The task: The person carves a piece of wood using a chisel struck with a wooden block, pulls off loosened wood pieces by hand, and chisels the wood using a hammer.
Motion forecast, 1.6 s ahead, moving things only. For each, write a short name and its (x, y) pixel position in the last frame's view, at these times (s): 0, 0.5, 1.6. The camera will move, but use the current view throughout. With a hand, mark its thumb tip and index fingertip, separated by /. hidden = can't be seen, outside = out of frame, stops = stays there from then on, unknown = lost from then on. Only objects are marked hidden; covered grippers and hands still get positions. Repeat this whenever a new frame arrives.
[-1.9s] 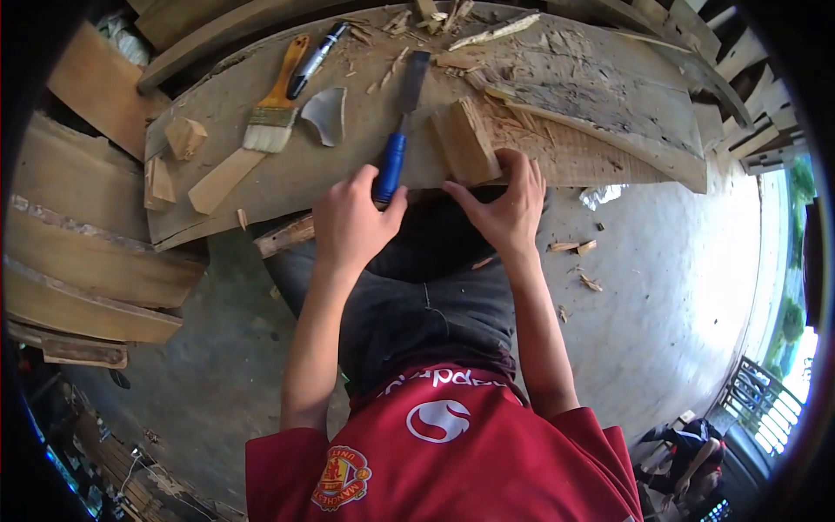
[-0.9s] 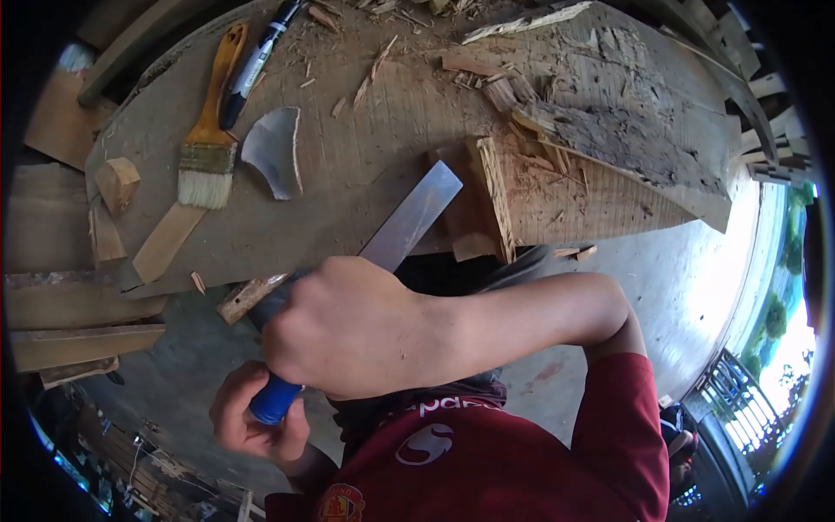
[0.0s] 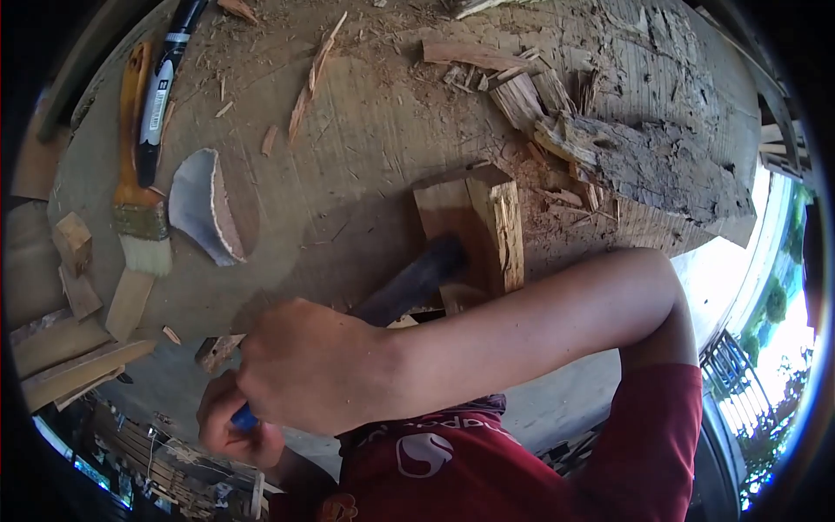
blue-handled chisel: (346, 329) (322, 320) (285, 396)
right hand: (293, 397)/(306, 388) (293, 387)/(302, 381) (300, 400)/(285, 379)

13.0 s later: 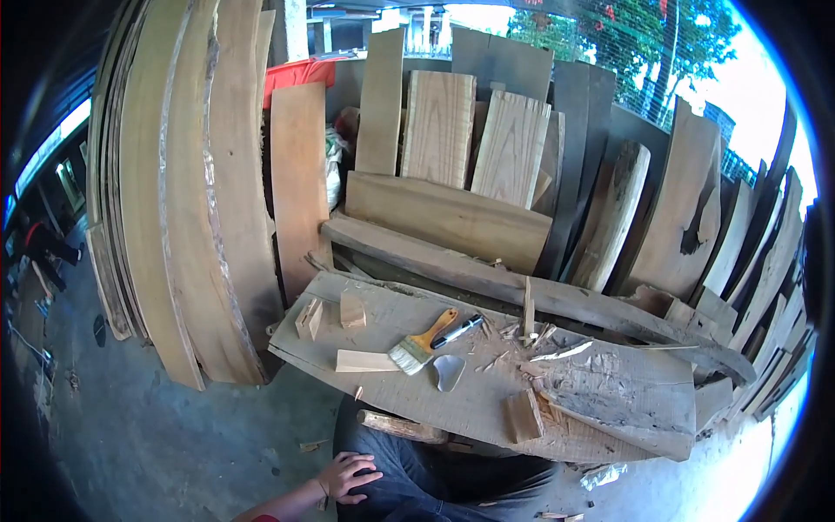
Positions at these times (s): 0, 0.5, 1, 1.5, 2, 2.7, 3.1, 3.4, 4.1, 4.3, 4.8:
left hand: (369, 497)/(382, 476) (369, 497)/(382, 476) (203, 421)/(167, 369) (143, 419)/(128, 346) (173, 460)/(168, 394) (206, 433)/(202, 430) (225, 428)/(222, 424) (260, 440)/(258, 435) (291, 452)/(289, 445) (316, 472)/(313, 465) (279, 482)/(278, 470)
right hand: outside/(490, 521) outside/(491, 520) outside outside outside outside outside outside outside outside outside

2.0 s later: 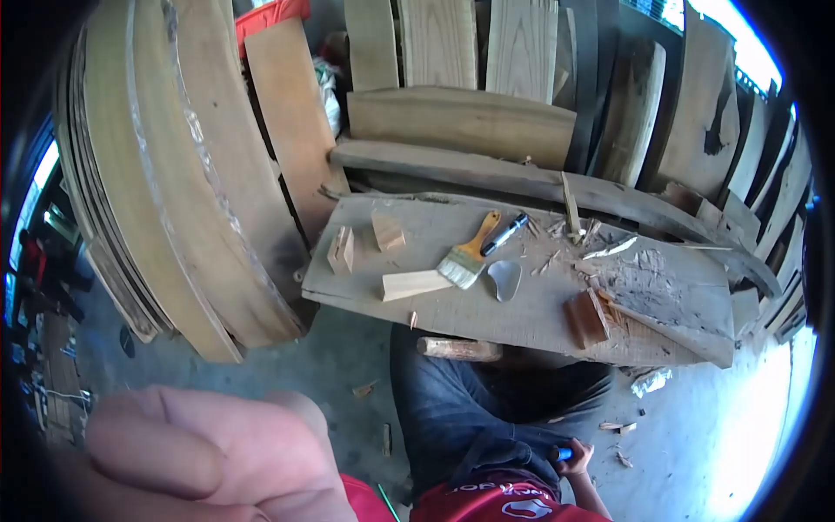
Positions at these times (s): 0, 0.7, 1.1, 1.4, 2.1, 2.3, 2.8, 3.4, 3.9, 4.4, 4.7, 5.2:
blue-handled chisel: (568, 454) (600, 468) (670, 463) (707, 471) (713, 499) outside (629, 471) (714, 507) (742, 400) (643, 279) (577, 268) (546, 290)
red-handled claw hammer: hidden hidden hidden hidden hidden hidden hidden (322, 486) (290, 489) (346, 417) (448, 373) (443, 362)
left hand: outside/(187, 418) (254, 407)/(250, 405) (272, 395)/(268, 391) (309, 396)/(306, 392) (342, 401)/(339, 394) (372, 416)/(368, 409) (339, 437)/(334, 424) (327, 486)/(319, 474) (286, 475)/(292, 476) (373, 446)/(369, 445) (470, 404)/(465, 403) (468, 395)/(459, 393)
right hand: (555, 455)/(568, 452) (589, 460)/(601, 461) (650, 452)/(665, 459) (684, 456)/(701, 464) (689, 481)/(706, 487) outside (623, 461)/(629, 468) outside/(665, 495) (699, 492)/(700, 451) (660, 266)/(634, 275) (564, 269)/(564, 283) (542, 281)/(531, 292)

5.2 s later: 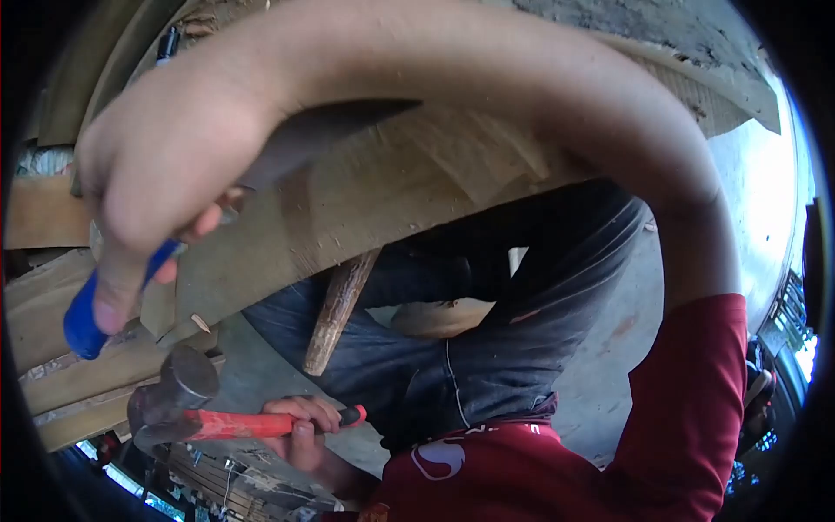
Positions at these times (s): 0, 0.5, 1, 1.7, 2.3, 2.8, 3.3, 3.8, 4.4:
blue-handled chisel: (209, 202) (191, 200) (30, 297) (585, 303) (498, 250) (495, 251) hidden hidden hidden
red-handled claw hammer: (235, 423) (241, 423) (296, 390) (310, 386) (326, 372) (331, 383) (332, 385) (338, 391) (339, 390)
notched wooden block: (483, 154) (483, 154) (483, 154) (483, 154) (394, 158) (408, 186) (418, 229) stops
left hand: (300, 426)/(299, 410) (308, 423)/(306, 410) (344, 409)/(345, 410) (306, 404)/(295, 402) (321, 392)/(308, 388) (331, 402)/(320, 399) (335, 405)/(325, 401) (342, 413)/(331, 408) (343, 409)/(331, 404)
right hand: (112, 339)/(174, 274) (125, 301)/(173, 255) unknown

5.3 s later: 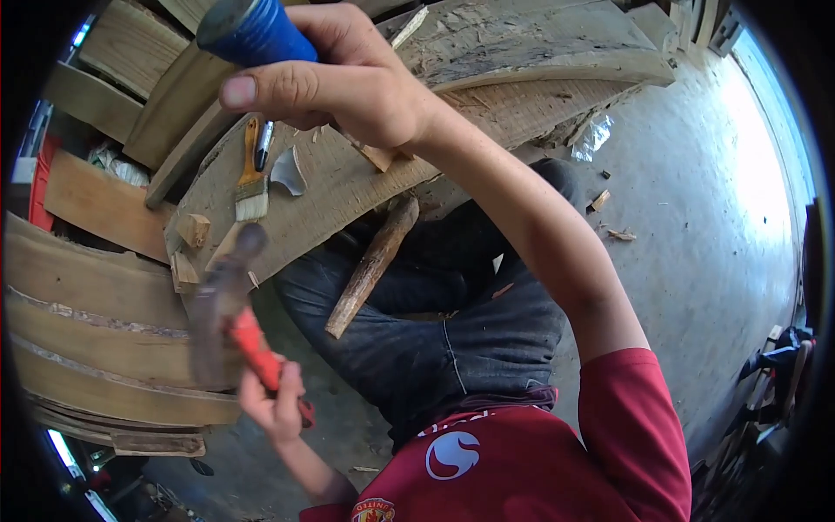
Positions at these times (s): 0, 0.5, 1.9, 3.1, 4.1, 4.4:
blue-handled chisel: (303, 76) (313, 80) (298, 84) (313, 88) (400, 96) (552, 98)
red-handled claw hammer: (252, 346) (72, 273) hidden (54, 289) (49, 338) (222, 285)
left hand: (285, 366)/(277, 358) (80, 373)/(119, 353) (29, 352)/(64, 332) (43, 330)/(79, 318) (55, 343)/(84, 319) (227, 301)/(244, 313)
right hand: (218, 119)/(223, 100) (206, 116)/(218, 98) (200, 117)/(214, 78) (208, 123)/(216, 81) (353, 79)/(349, 77) (518, 46)/(521, 73)

